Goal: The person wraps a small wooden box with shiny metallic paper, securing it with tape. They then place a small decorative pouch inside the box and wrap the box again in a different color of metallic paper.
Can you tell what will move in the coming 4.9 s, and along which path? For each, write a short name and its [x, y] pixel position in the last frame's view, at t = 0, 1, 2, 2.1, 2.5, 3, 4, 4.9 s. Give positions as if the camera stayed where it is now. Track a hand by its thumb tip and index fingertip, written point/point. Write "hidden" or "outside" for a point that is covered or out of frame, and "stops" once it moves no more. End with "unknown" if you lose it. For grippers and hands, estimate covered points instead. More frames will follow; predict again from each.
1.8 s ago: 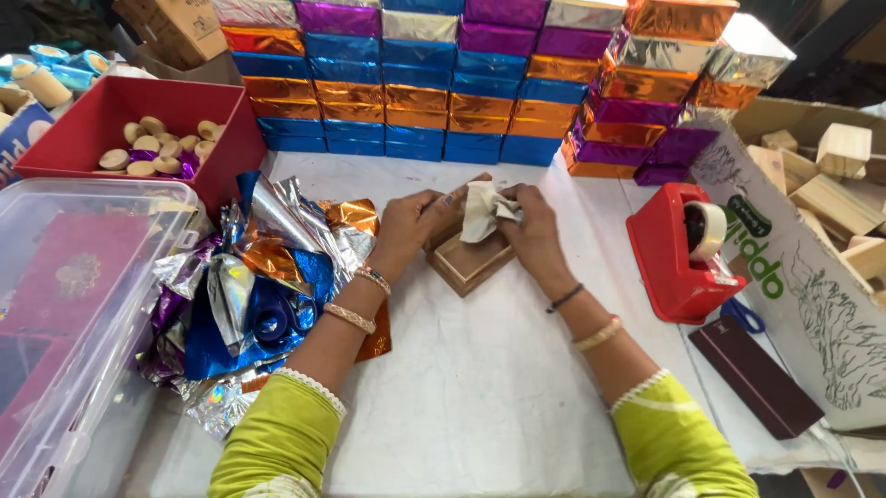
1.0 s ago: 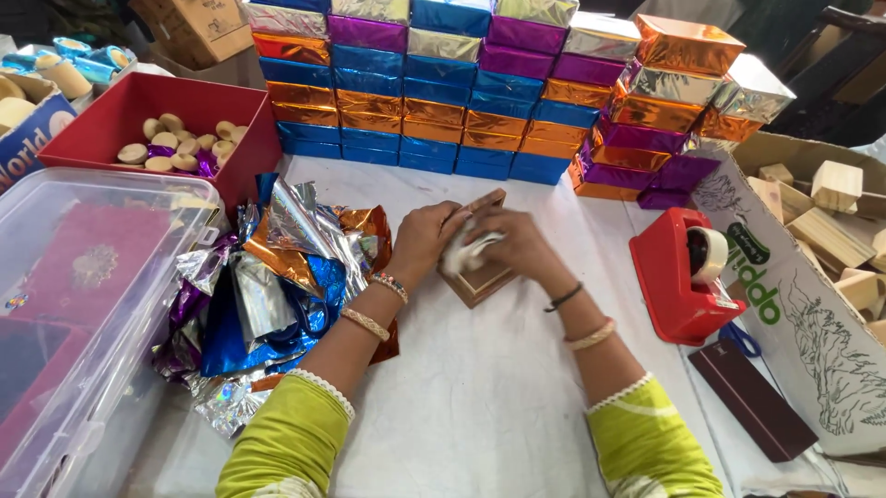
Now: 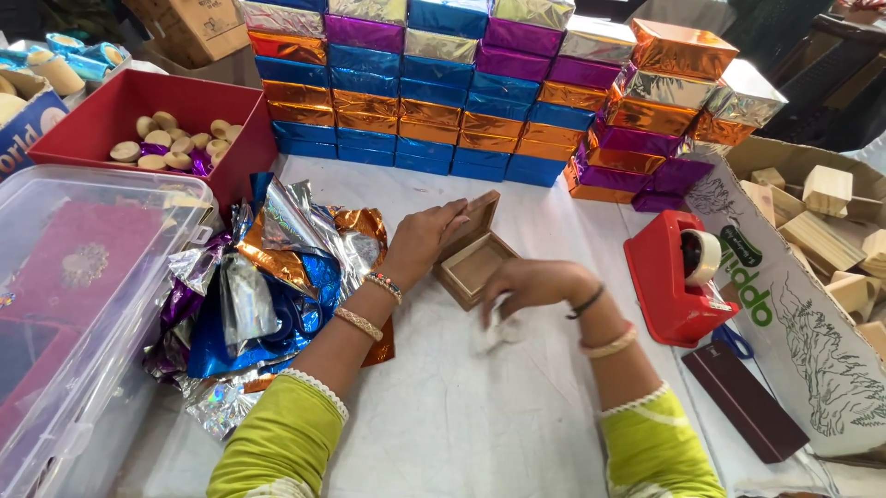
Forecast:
white cloth: [500, 328] [479, 262] [558, 247] stops
clear plastic container lid: [86, 302] [86, 302] [86, 302] [86, 302] outside outside outside outside
red lid with gold ornament: [84, 266] [84, 266] [84, 266] [84, 266] [84, 266] [84, 266] [93, 248] [42, 220]
left hand: [465, 219]/[464, 204] [459, 221]/[463, 201] [149, 384]/[106, 336] [103, 424]/[98, 346] outside outside [89, 258]/[83, 242] [16, 214]/[7, 195]
right hand: [502, 326]/[485, 325] [489, 254]/[475, 249] [556, 228]/[552, 211] [543, 234]/[540, 219] [527, 245]/[518, 230] [516, 254]/[506, 239] [496, 266]/[485, 251] [293, 212]/[280, 204]

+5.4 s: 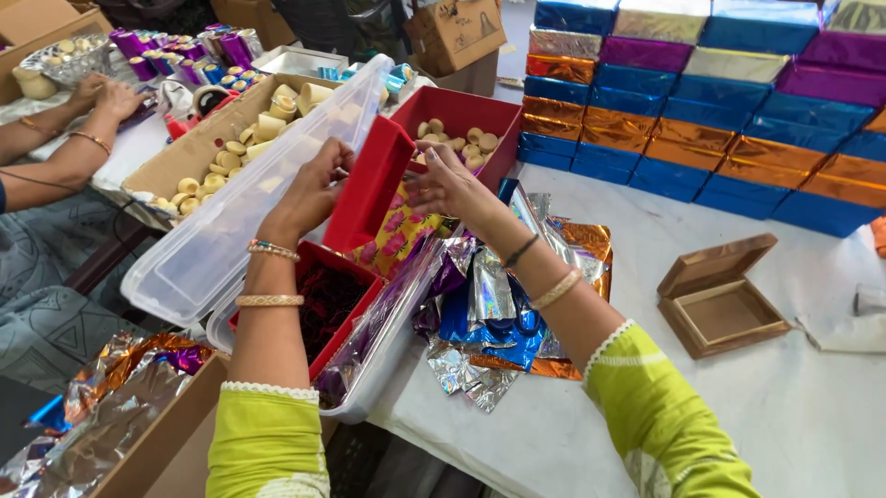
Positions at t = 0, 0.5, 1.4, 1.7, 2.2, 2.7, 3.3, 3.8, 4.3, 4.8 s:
clear plastic container lid: [260, 194] [251, 198] [273, 189] [272, 189] [272, 194] [320, 231] [285, 189] [301, 203] [306, 193] [288, 183]
red lid with gold ornament: [368, 183] [363, 186] [373, 178] [372, 180] [380, 186] [398, 227] [386, 243] stops
green and gold drawstring pouch: hidden hidden hidden [467, 203] [474, 128] [581, 237] [721, 303] [681, 396] [675, 430] [618, 410]
left hand: [359, 183]/[350, 168] [351, 175]/[342, 158] [359, 167]/[349, 153] [359, 167]/[350, 152] [359, 177]/[360, 162] [384, 196]/[386, 189] [305, 285]/[316, 269] [291, 319]/[294, 291] [296, 242]/[303, 233] [294, 248]/[296, 230]
right hand: [430, 151]/[412, 148] [406, 245]/[407, 209] [387, 216]/[379, 207] [404, 169]/[397, 167] [513, 96]/[510, 95] [626, 180]/[615, 176] [734, 240]/[722, 243] [682, 329]/[680, 312] [658, 374]/[654, 357] [603, 344]/[598, 326]

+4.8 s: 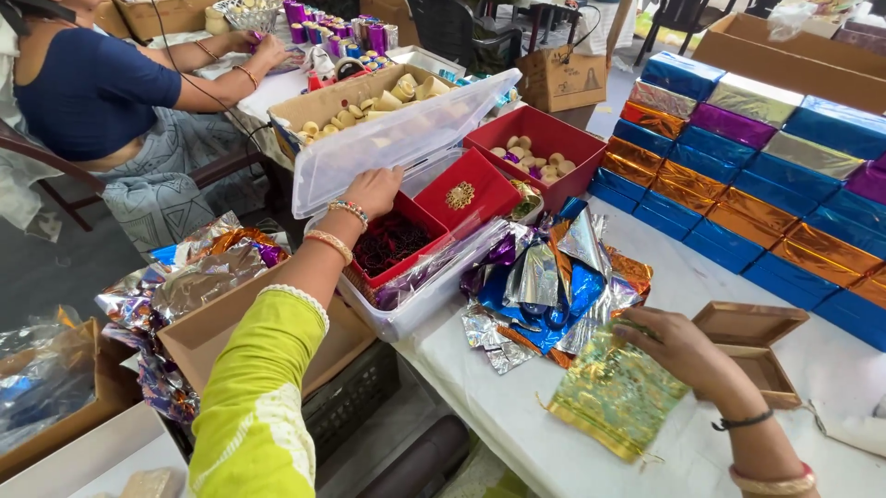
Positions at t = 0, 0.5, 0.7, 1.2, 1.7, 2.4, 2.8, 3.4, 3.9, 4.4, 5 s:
clear plastic container lid: [401, 138] [415, 155] [422, 173] [416, 152] [419, 158] [430, 203] [431, 211] [431, 195] [432, 197] [382, 106] [343, 124]
green and gold drawstring pouch: [616, 391] [579, 396] [576, 391] [574, 395] [573, 396] [572, 397] [574, 393] [557, 354] [468, 336] stops
left hand: [387, 192]/[393, 179] [391, 203]/[412, 197] [410, 201]/[419, 195] [402, 191]/[414, 193] [410, 212]/[404, 209] [394, 282]/[390, 268] [411, 288]/[405, 258] [412, 259]/[402, 237] [414, 262]/[407, 244] [324, 160]/[341, 142] [289, 180]/[261, 136]
right hand: [619, 332]/[619, 322] [574, 350]/[573, 342] [573, 348]/[572, 339] [572, 350]/[571, 337] [572, 351]/[572, 331] [572, 357]/[570, 337] [573, 354]/[570, 333] [539, 307]/[537, 275] [441, 287]/[449, 265] [440, 293]/[473, 270] [441, 294]/[474, 274]

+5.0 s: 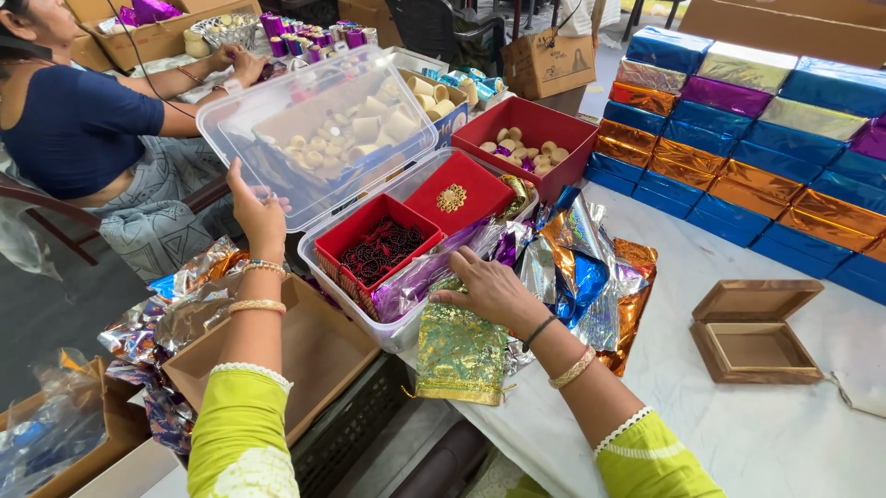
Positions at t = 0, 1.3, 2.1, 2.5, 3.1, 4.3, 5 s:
clear plastic container lid: [318, 134] [468, 151] stops
green and gold drawstring pouch: [461, 346] [572, 349] [680, 380] [691, 384] stops
dark bead string: hidden hidden [366, 225] [382, 204] [379, 192] [369, 216] [568, 244]
left hand: [270, 197]/[236, 156] [388, 239]/[393, 223] [360, 203]/[370, 196] [375, 133]/[383, 126] [352, 82]/[365, 63] [366, 162]/[367, 174] [587, 154]/[576, 173]
right hand: [432, 300]/[465, 275] [580, 295]/[584, 288] [691, 319]/[703, 324] [713, 332]/[720, 333] [723, 335]/[723, 326] [723, 346]/[719, 331] [733, 336]/[737, 316]

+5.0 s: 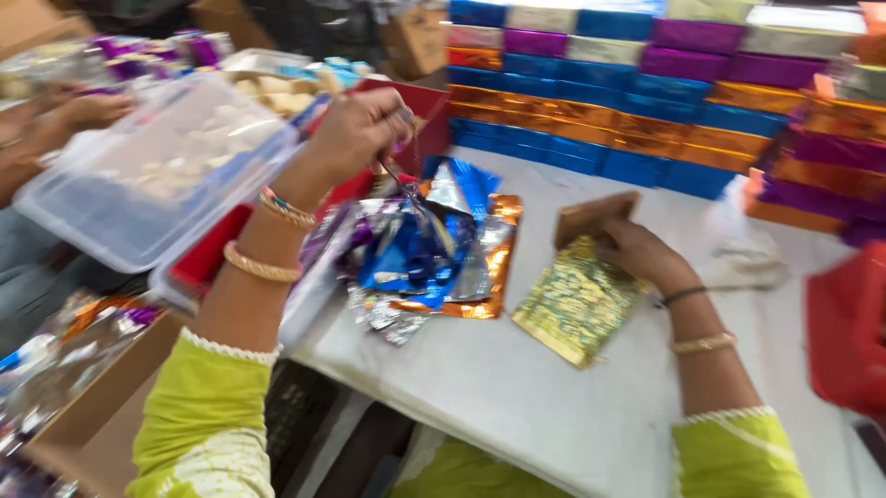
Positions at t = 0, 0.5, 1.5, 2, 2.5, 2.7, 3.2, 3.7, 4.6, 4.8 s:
green and gold drawstring pouch: [579, 302] [570, 310] [543, 315] [566, 247] [556, 226] [557, 231] [590, 255] [570, 259] [548, 223] [577, 235]
dark bead string: [415, 201] [595, 216] [616, 227] hidden hidden hidden hidden [616, 206] hidden hidden
left hand: [405, 114]/[404, 134] [594, 189]/[594, 198] [571, 296]/[583, 283] [558, 204]/[554, 194] [601, 238]/[587, 225] [595, 225]/[584, 220] [585, 219]/[574, 226] [585, 209]/[586, 216] [581, 199]/[566, 204] [574, 190]/[566, 191]
right hand: [597, 252]/[598, 234] [582, 232]/[569, 235] [609, 207]/[602, 224] [592, 238]/[591, 235] [609, 207]/[601, 217] [601, 220]/[592, 215] [605, 223]/[598, 221] [617, 203]/[624, 186] [604, 221]/[594, 219] [599, 244]/[587, 235]

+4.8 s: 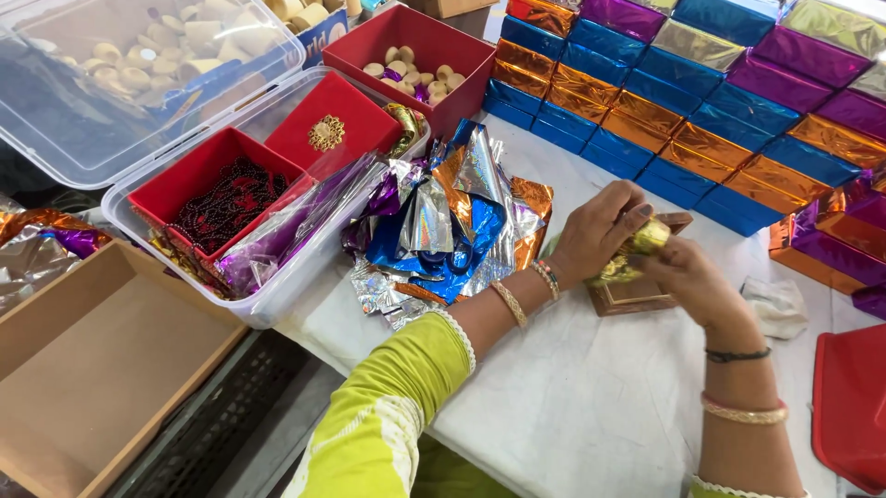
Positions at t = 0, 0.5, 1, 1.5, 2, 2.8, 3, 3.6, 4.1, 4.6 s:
green and gold drawstring pouch: [626, 252] [622, 291] [635, 291] [631, 282] [645, 274] [634, 272] [633, 269] [621, 266] [622, 272] [679, 237]
left hand: [649, 207]/[633, 204] [651, 242]/[670, 226] [633, 250]/[638, 236] [622, 246]/[624, 227] [622, 239]/[615, 222] [625, 202]/[625, 203] [618, 189]/[616, 195] [572, 155]/[571, 162] [604, 226]/[618, 229] [649, 260]/[658, 231]
right hand: [640, 263]/[628, 249] [659, 263]/[652, 250] [662, 265]/[648, 251] [675, 237]/[673, 228] [675, 263]/[686, 226] [685, 251]/[683, 247] [696, 247]/[691, 247] [753, 251]/[744, 241] [661, 272]/[655, 270] [698, 256]/[692, 239]

